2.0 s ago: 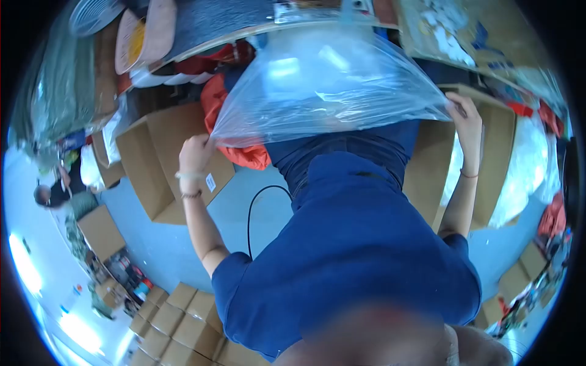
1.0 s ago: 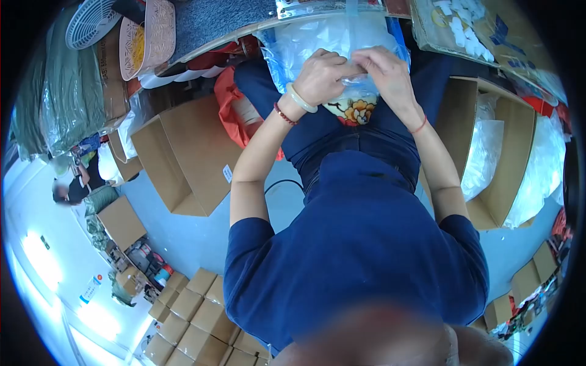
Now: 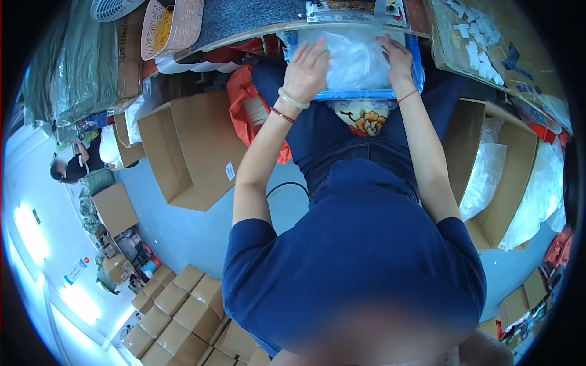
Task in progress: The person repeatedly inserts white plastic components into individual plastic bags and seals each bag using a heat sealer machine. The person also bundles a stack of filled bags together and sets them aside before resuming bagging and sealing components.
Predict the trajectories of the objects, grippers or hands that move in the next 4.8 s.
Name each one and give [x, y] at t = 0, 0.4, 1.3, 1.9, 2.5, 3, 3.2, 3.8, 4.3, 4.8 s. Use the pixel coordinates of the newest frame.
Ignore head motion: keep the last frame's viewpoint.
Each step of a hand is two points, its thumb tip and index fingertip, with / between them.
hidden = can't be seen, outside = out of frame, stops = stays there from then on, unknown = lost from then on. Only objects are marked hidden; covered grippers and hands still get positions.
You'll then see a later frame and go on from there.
large clear bag filled with packets: [350, 62] [331, 58] [329, 65] [346, 63] [382, 118] [519, 214] [501, 189] [487, 148] stops
large clear plastic liner bag: hidden hidden hidden hidden hidden [353, 61] [355, 67] [346, 70] [344, 77] [346, 72]
left hand: [329, 66]/[327, 53] [368, 68]/[370, 58] [345, 61]/[347, 55] [323, 46]/[317, 41] [412, 216]/[431, 205] [355, 84]/[353, 76] [354, 81]/[349, 80] [352, 120]/[360, 125] [327, 78]/[321, 75] [300, 89]/[301, 89]
right hand: [379, 37]/[373, 38] [356, 71]/[350, 64] [352, 52]/[346, 52] [375, 64]/[372, 69] [445, 151]/[446, 145] [547, 212]/[542, 204] [488, 152]/[495, 151] [375, 84]/[370, 75] [355, 103]/[356, 83] [391, 58]/[386, 57]

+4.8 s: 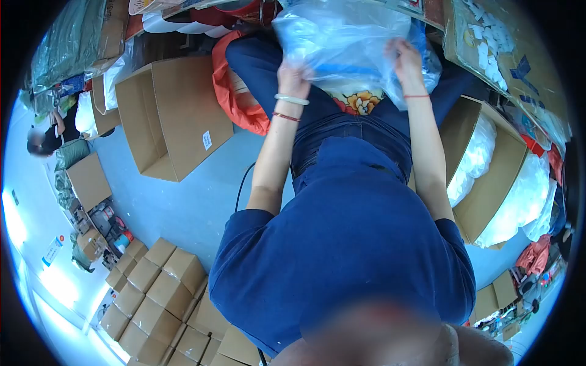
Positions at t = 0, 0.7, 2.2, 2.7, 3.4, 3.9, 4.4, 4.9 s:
large clear plastic liner bag: [348, 46] [348, 61] [357, 55] [355, 38] [355, 35] [357, 39] [352, 40] [377, 41]
left hand: [296, 56]/[297, 56] [290, 54]/[275, 30] [245, 56]/[249, 52] [277, 19]/[281, 30] outside [281, 8]/[278, 2] outside outside
right hand: [396, 40]/[391, 39] [373, 71]/[401, 44] [461, 92]/[454, 83] [446, 46]/[438, 40] [438, 6]/outside [428, 6]/outside [351, 26]/[349, 21] [352, 32]/[352, 25]

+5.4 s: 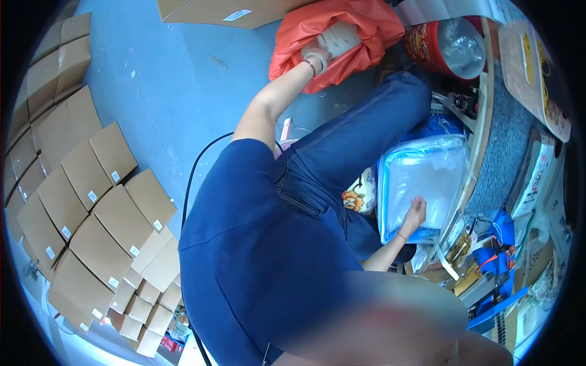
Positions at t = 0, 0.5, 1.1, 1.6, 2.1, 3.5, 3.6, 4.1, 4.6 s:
stack of small plastic bags: hidden [321, 58] [318, 53] [422, 185] [394, 221] [413, 191] [418, 198] [428, 184] [415, 84]
yellow rubber band: hidden hidden hidden [408, 209] hidden [410, 213] [426, 223] [487, 219] hidden
left hand: [334, 56]/[332, 52] [320, 42]/[318, 44] [308, 47]/[309, 46] [376, 207]/[411, 197] [376, 233]/[397, 206] [406, 208]/[422, 184] [404, 218]/[426, 197] [394, 209]/[425, 210] [378, 101]/[378, 44]
right hand: [418, 196]/[418, 195] [409, 196]/[410, 195] [414, 202]/[419, 201] [397, 237]/[424, 230] [407, 258]/[406, 259] [404, 242]/[412, 236] [414, 231]/[421, 224] [482, 220]/[485, 229] unknown

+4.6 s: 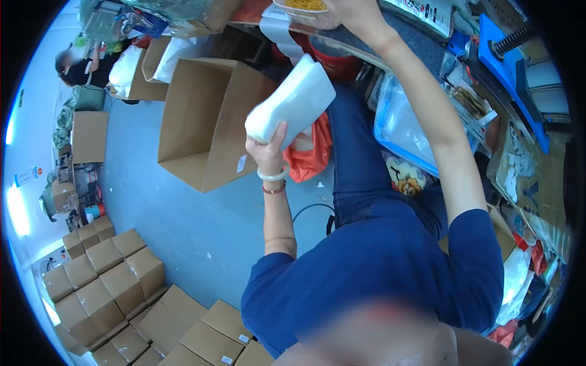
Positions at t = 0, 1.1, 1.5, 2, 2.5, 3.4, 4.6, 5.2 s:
stack of small plastic bags: [293, 101] [416, 23] [434, 32] [436, 60] stops
small clear plastic bag: hidden hidden hidden hidden [406, 54] [453, 130] [463, 120] hidden
white plastic component: hidden hidden hidden hidden [518, 148] [504, 142] hidden hidden
small clear plastic bag: hidden hidden hidden hidden hidden hidden [416, 67] [478, 144]
white plastic component: hidden hidden hidden hidden hidden hidden [512, 151] [496, 141]
left hand: [283, 121]/[263, 110] [400, 20]/[394, 7] [423, 18]/outside [425, 52]/[426, 33] [422, 57]/[430, 40] [464, 140]/[461, 133] [423, 95]/[431, 77] [466, 139]/[464, 133]
right hand: [310, 11]/outside [427, 82]/[445, 69] [450, 125]/[455, 115] [509, 160]/[515, 152] [517, 151]/[522, 142] [504, 152]/[508, 141] [508, 150]/[514, 145] [497, 149]/[501, 138]

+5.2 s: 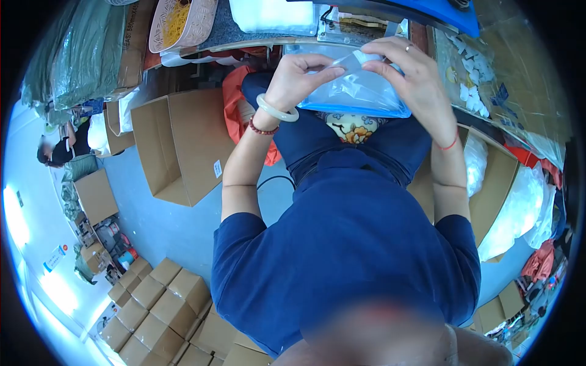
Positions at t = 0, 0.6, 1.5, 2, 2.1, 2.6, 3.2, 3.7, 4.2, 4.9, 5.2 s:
small clear plastic bag: [350, 73] [363, 46] hidden hidden hidden hidden hidden hidden hidden hidden hidden
small clear plastic bag: hidden hidden [345, 61] [364, 69] [368, 51] [367, 51] hidden hidden hidden hidden hidden
white plastic component: hidden hidden [393, 70] [376, 41] hidden hidden hidden hidden hidden hidden hidden
small clear plastic bag: hidden hidden hidden hidden hidden [281, 26] [350, 73] [366, 54] [363, 48] hidden hidden
white plastic component: hidden hidden hidden hidden hidden [450, 53] [373, 59] hidden hidden hidden hidden
small clear plastic bag: hidden hidden hidden hidden hidden hidden hidden hidden [279, 29] [336, 68] [362, 86]
white plastic component: hidden hidden hidden hidden hidden hidden hidden hidden [454, 50] [380, 59] [374, 68]
left hand: [339, 75]/[339, 68] [356, 42]/[363, 41] [325, 59]/[320, 53] [360, 71]/[365, 73] [361, 45]/[370, 46] [302, 45]/[300, 27] [346, 76]/[344, 70] [356, 39]/[364, 42] [294, 40]/[294, 31] [336, 72]/[333, 65] [354, 86]/[357, 83]
right hand: [372, 66]/[373, 50] [453, 52]/[459, 44] [403, 73]/[405, 60] [391, 53]/[389, 40] [432, 45]/[437, 34] [446, 54]/[451, 45] [379, 70]/[378, 53] [456, 70]/[463, 61] [452, 50]/[458, 40] [382, 71]/[381, 52] [377, 70]/[372, 57]

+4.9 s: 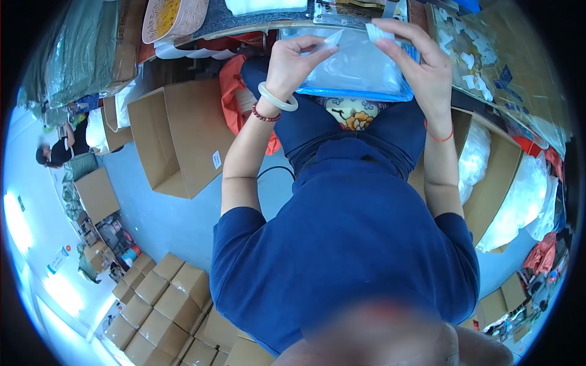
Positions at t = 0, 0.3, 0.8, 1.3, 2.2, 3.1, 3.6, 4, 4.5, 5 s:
small clear plastic bag: [333, 44] [361, 61] [363, 28] [358, 26] hidden hidden hidden hidden hidden hidden
white plastic component: [379, 33] [373, 45] hidden hidden hidden hidden hidden hidden hidden hidden
small clear plastic bag: hidden hidden hidden [278, 16] [365, 30] hidden hidden hidden hidden hidden
small clear plastic bag: hidden hidden hidden hidden hidden [338, 42] [365, 34] [364, 29] hidden hidden
small clear plastic bag: hidden hidden hidden hidden hidden hidden hidden [286, 8] [341, 30] [365, 46]
white plastic component: hidden hidden hidden hidden hidden hidden hidden [453, 35] [373, 23] [377, 20]
left hand: [333, 50]/[330, 44] [352, 64]/[356, 61] [351, 25]/[354, 27] [283, 29]/[282, 22] [355, 19]/[363, 20] [331, 45]/[329, 38] [356, 25]/[365, 27] [292, 15]/[290, 1] [325, 44]/[322, 36] [355, 45]/[363, 48]
right hand: [382, 45]/[380, 26] [376, 47]/[371, 34] [446, 38]/[441, 22] [412, 47]/[415, 35] [453, 65]/[454, 55] [367, 38]/[366, 20] [453, 37]/[456, 29] [450, 34]/[455, 24] [372, 36]/[377, 19] [386, 23]/[387, 11]

